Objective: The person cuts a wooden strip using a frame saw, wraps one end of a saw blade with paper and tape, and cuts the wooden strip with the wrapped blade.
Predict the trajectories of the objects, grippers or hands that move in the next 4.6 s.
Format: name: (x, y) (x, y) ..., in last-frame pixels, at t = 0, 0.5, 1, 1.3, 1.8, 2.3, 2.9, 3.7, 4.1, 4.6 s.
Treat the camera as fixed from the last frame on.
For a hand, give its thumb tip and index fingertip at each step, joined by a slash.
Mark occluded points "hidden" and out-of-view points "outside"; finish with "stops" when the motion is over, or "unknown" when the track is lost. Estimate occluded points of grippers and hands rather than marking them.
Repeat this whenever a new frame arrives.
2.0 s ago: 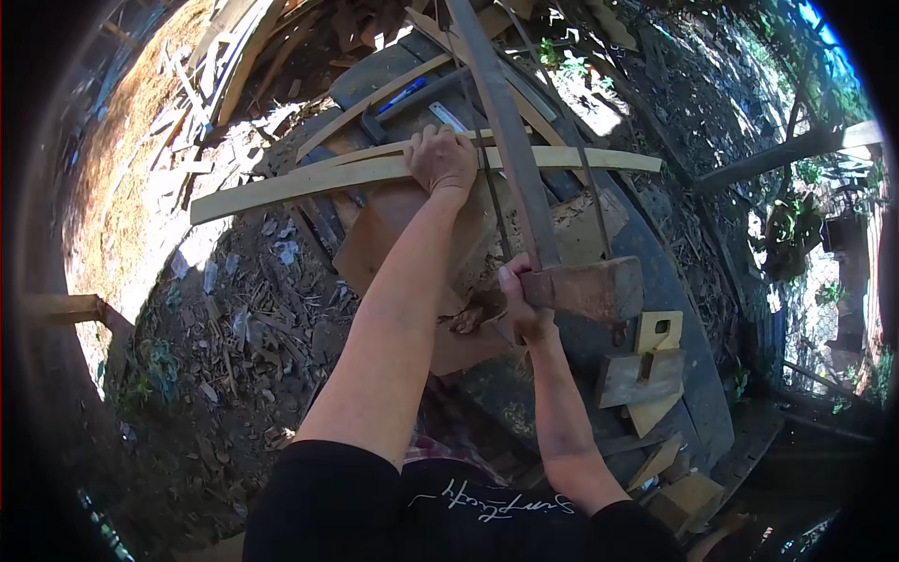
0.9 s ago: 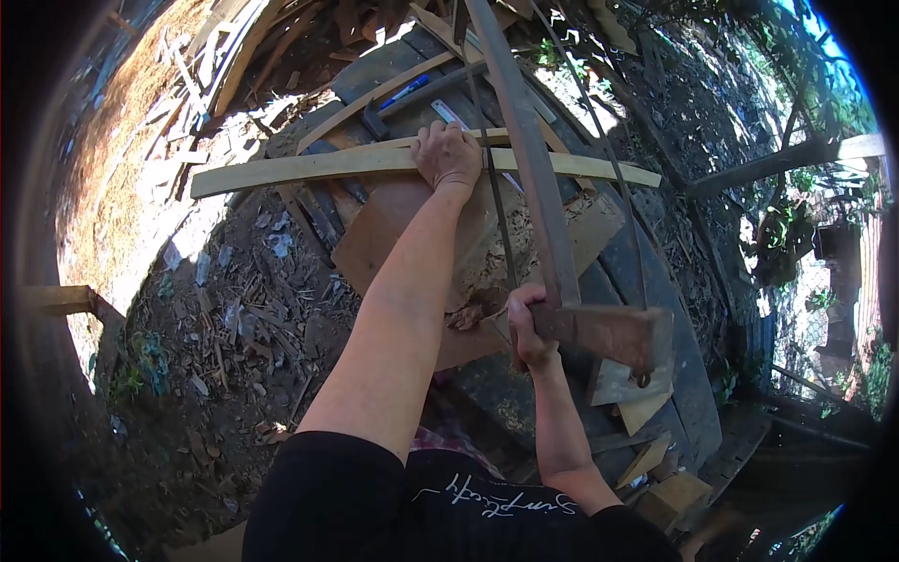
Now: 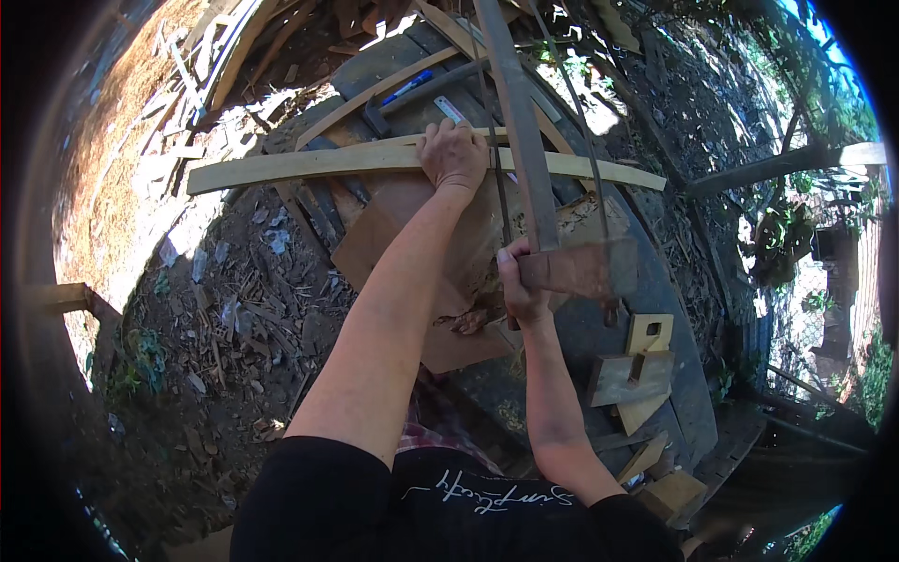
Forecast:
wooden frame saw: (523, 126) (546, 159) (550, 189) (513, 127) (520, 113) (531, 134) (723, 213) (697, 350) (717, 347) (788, 326)
long pale wooden strip: (426, 157) (433, 158) (438, 154) (439, 155) (437, 154) (442, 151) (455, 154) (496, 158) (501, 151) (505, 143)
left hand: (473, 135)/(469, 136) (473, 139)/(469, 137) (467, 133)/(462, 133) (463, 132)/(457, 132) (466, 132)/(460, 132) (467, 133)/(461, 137) (481, 134)/(468, 134) (479, 157)/(471, 143) (482, 159)/(473, 136) (474, 155)/(473, 128)
right hand: (503, 261)/(507, 265) (525, 312)/(529, 318) (535, 364)/(542, 369) (503, 256)/(510, 265) (507, 240)/(511, 246) (515, 264)/(516, 272) (667, 377)/(673, 370) (640, 475)/(644, 471) (672, 448)/(672, 453) (789, 373)/(779, 367)

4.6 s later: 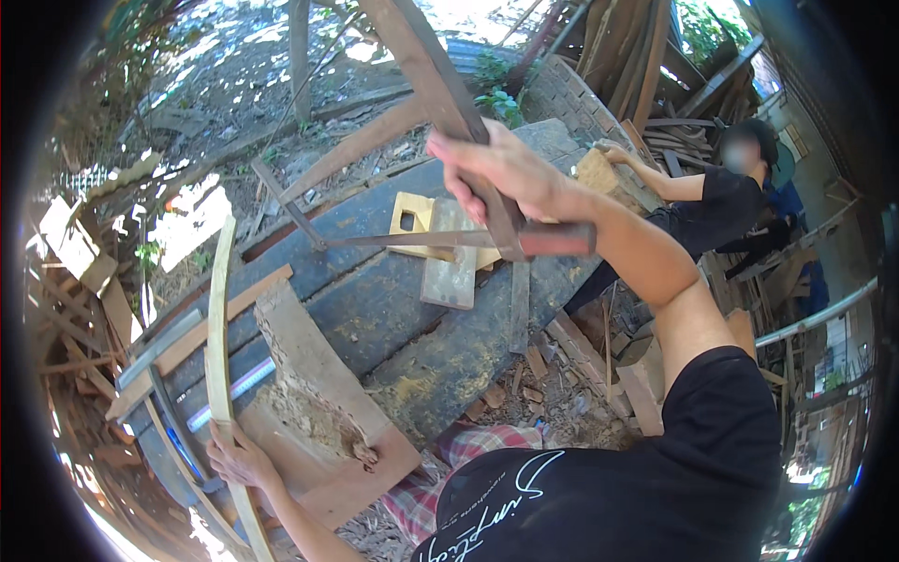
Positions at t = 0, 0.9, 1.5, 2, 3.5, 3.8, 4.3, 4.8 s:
wooden frame saw: (372, 148) (287, 107) (293, 94) (290, 97) (315, 126) (368, 186) (416, 203) (431, 215)
long pale wooden strip: (219, 393) (230, 381) (224, 366) (227, 358) (224, 416) (227, 442) (238, 464) (249, 468)
left hand: (232, 425)/(210, 422) (246, 434)/(220, 424) (245, 427)/(222, 428) (240, 427)/(223, 429) (243, 469)/(219, 472) (246, 469)/(220, 472) (253, 474)/(242, 475) (262, 478)/(243, 481)
right hand: (435, 152)/(432, 152) (283, 35)/(295, 43) (272, 27)/(285, 31) (273, 25)/(285, 34) (324, 73)/(356, 103) (474, 149)/(468, 163) (530, 211)/(531, 217) (538, 243)/(542, 253)

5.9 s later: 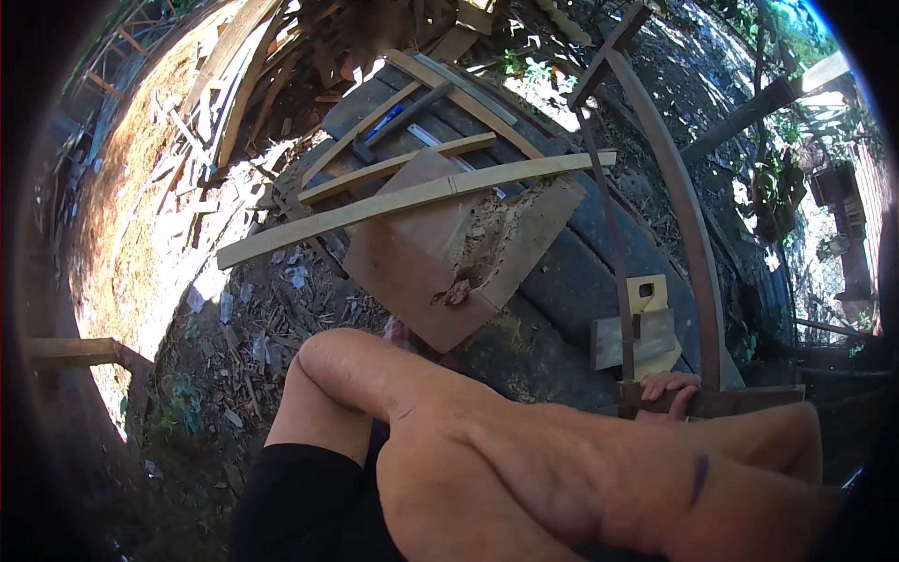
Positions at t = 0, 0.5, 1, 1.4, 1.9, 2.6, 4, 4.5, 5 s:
wooden frame saw: (674, 197) (668, 204) (613, 190) (562, 177) (513, 168) (489, 155) (470, 154) (478, 163) (480, 161)
long pale wooden strip: (414, 195) (414, 195) (414, 195) (414, 195) (449, 155) (431, 155) (427, 171) stops
right hand: (691, 390)/(675, 385) (680, 388)/(665, 381) (639, 364)/(623, 359) (598, 340)/(583, 338) (544, 312)/(534, 314) (518, 285)/(513, 290) (511, 288)/(509, 298) stops

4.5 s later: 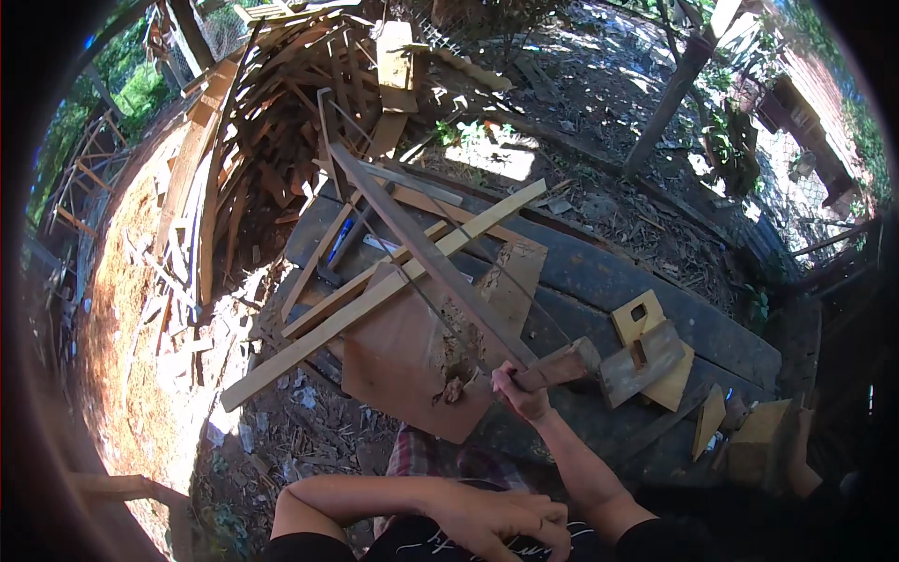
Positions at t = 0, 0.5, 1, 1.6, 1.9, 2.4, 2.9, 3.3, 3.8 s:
wooden frame saw: (433, 264) (433, 262) (436, 282) (419, 258) (434, 259) (431, 247) (431, 254) (424, 246) (421, 238)
left hand: outside/(564, 559) (387, 270)/(382, 267) (385, 265)/(381, 270) (380, 262)/(377, 266) (381, 263)/(379, 267) (380, 257)/(379, 261) (386, 257)/(384, 259) stops
right hand: (497, 374)/(500, 384) (502, 376)/(502, 383) (502, 395)/(501, 397) (479, 368)/(485, 378) (475, 377)/(479, 381) (466, 371)/(471, 376) (468, 382)/(474, 387) (467, 360)/(471, 367) (458, 339)/(461, 346)

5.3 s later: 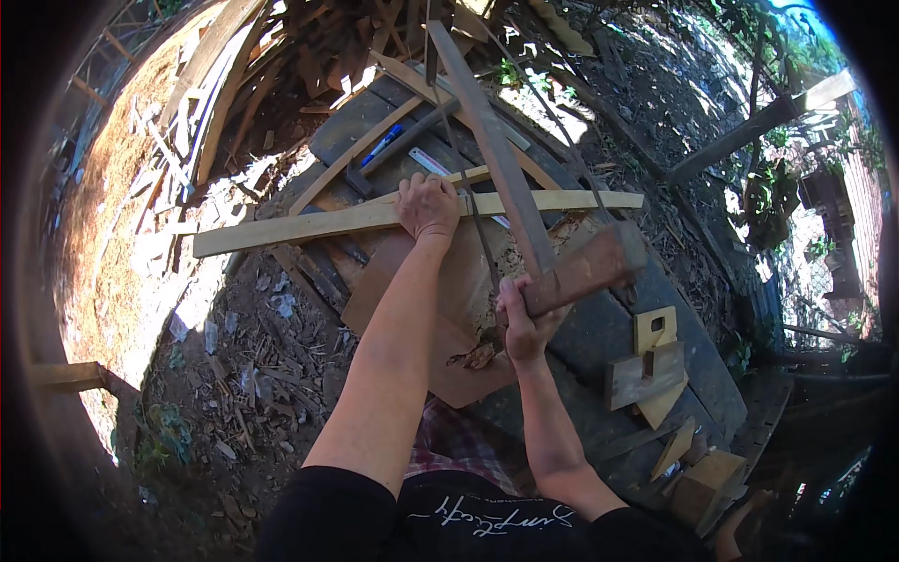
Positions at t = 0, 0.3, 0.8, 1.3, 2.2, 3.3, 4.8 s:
wooden frame saw: (501, 162) (507, 172) (501, 163) (500, 149) (504, 155) (513, 202) (485, 165)
right hand: (507, 285)/(510, 301) (508, 303)/(508, 315) (505, 287)/(507, 303) (506, 277)/(507, 290) (510, 283)/(514, 297) (522, 338)/(523, 347) (505, 293)/(506, 292)

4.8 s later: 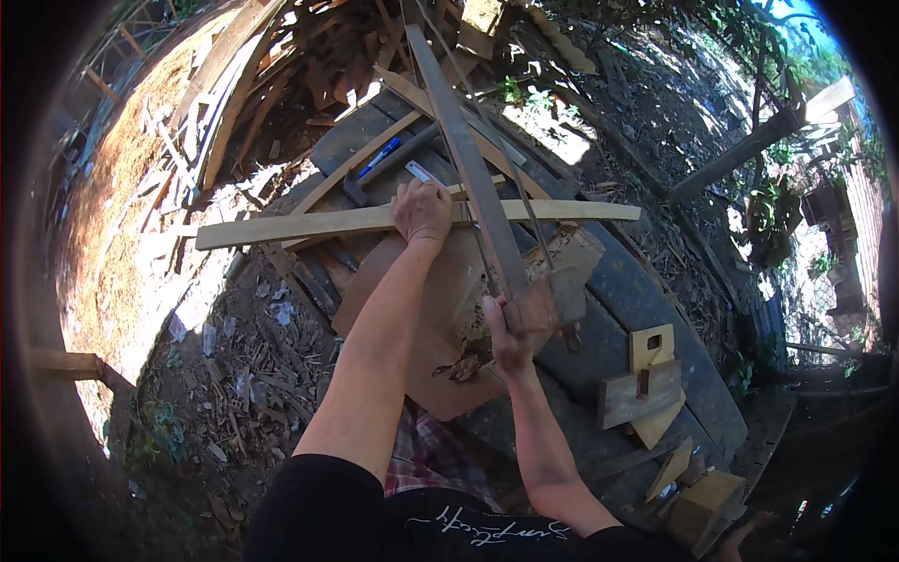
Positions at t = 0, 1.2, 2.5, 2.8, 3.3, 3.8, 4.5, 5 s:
wooden frame saw: (472, 176) (475, 162) (496, 165) (514, 207) (519, 213) (506, 198) (517, 219) (516, 205)
right hand: (490, 304)/(491, 303) (482, 278)/(487, 287) (486, 282)/(493, 289) (506, 348)/(510, 353) (508, 351)/(512, 356) (496, 329)/(500, 333) (506, 358)/(510, 363) (499, 349)/(505, 357)

